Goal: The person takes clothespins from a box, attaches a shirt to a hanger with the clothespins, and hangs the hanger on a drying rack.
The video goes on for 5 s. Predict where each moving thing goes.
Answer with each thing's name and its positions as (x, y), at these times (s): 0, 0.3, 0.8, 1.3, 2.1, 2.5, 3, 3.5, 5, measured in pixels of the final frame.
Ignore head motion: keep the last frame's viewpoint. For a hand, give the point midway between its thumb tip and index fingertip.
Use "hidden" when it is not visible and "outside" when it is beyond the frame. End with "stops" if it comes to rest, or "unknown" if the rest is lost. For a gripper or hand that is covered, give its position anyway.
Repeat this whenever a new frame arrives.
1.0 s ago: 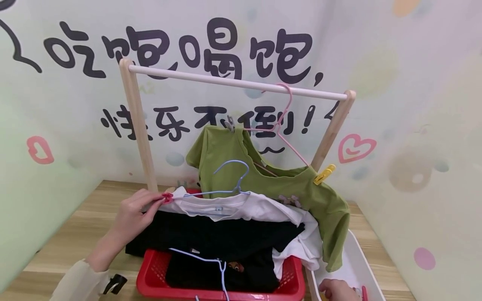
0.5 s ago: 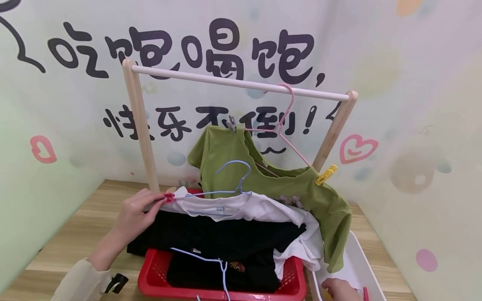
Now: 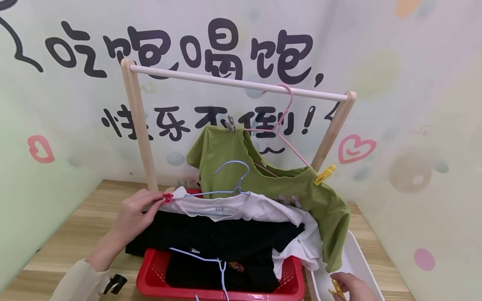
white T-shirt: (260, 211) (260, 211) (260, 211) (259, 211) (252, 212) (252, 211) (250, 212) (242, 204) (245, 191)
blue wire hanger: (237, 190) (238, 190) (238, 190) (237, 191) (238, 194) (237, 193) (237, 195) (238, 183) (267, 114)
red clothespin: (166, 198) (167, 198) (167, 198) (167, 199) (167, 202) (166, 202) (167, 202) (166, 189) (197, 113)
yellow clothespin: hidden (333, 282) (314, 250) (298, 221) (279, 204) (278, 204) (280, 206) (284, 197) (317, 143)
left hand: (164, 200) (164, 200) (164, 201) (164, 201) (164, 202) (164, 202) (164, 202) (164, 189) (193, 121)

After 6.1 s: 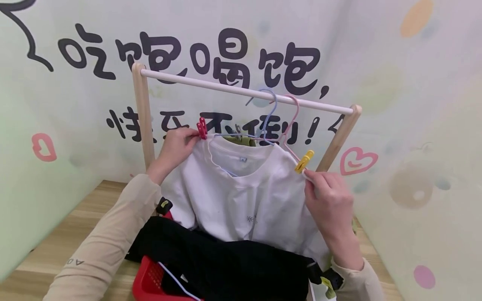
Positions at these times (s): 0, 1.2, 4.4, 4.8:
blue wire hanger: (178, 283) (178, 283) (229, 246) (237, 224)
left hand: (199, 135) (183, 158) (159, 228) (162, 223)
right hand: (307, 174) (326, 210) (344, 294) (339, 284)

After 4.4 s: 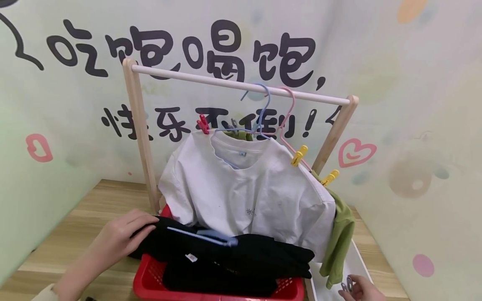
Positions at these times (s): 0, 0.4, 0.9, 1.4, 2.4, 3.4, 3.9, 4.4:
black printed T-shirt: (222, 259) (223, 259) (223, 260) (223, 261) (210, 265) (225, 263) (227, 262) (234, 262)
blue wire hanger: (226, 242) (234, 220) (234, 220) (234, 220) (234, 221) stops
gray clothespin: (348, 285) (344, 277) (315, 265) (277, 252) (202, 235) (162, 220) (158, 223) (159, 222)
right hand: (343, 286) (338, 276) (308, 264) (271, 251) (196, 234) (156, 221) (154, 223) (173, 224)

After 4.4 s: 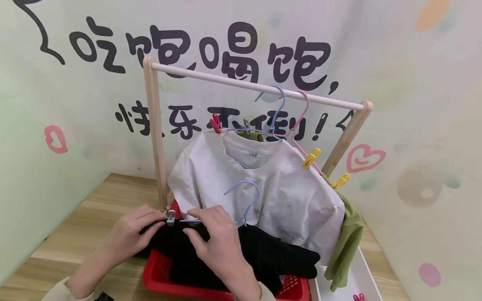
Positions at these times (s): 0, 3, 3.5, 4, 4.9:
black printed T-shirt: (244, 259) (233, 258) stops
red clothespin: (359, 298) hidden hidden (354, 292) (341, 277)

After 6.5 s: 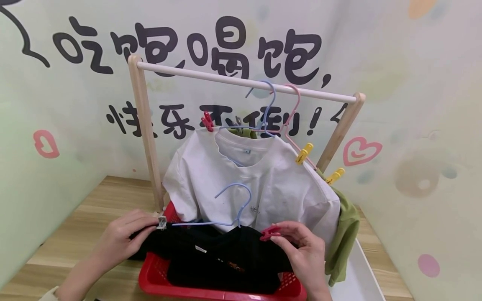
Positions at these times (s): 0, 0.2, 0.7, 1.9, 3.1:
black printed T-shirt: (227, 259) (227, 259) (228, 260) (229, 237) hidden
blue wire hanger: (237, 224) (237, 224) (237, 224) (243, 176) hidden
gray clothespin: (162, 222) (162, 222) (162, 223) (160, 174) hidden
red clothespin: (270, 233) (270, 233) (268, 233) (283, 188) hidden
left hand: (157, 226) (157, 226) (157, 228) (157, 179) unknown
right hand: (273, 231) (272, 230) (275, 243) (291, 204) unknown

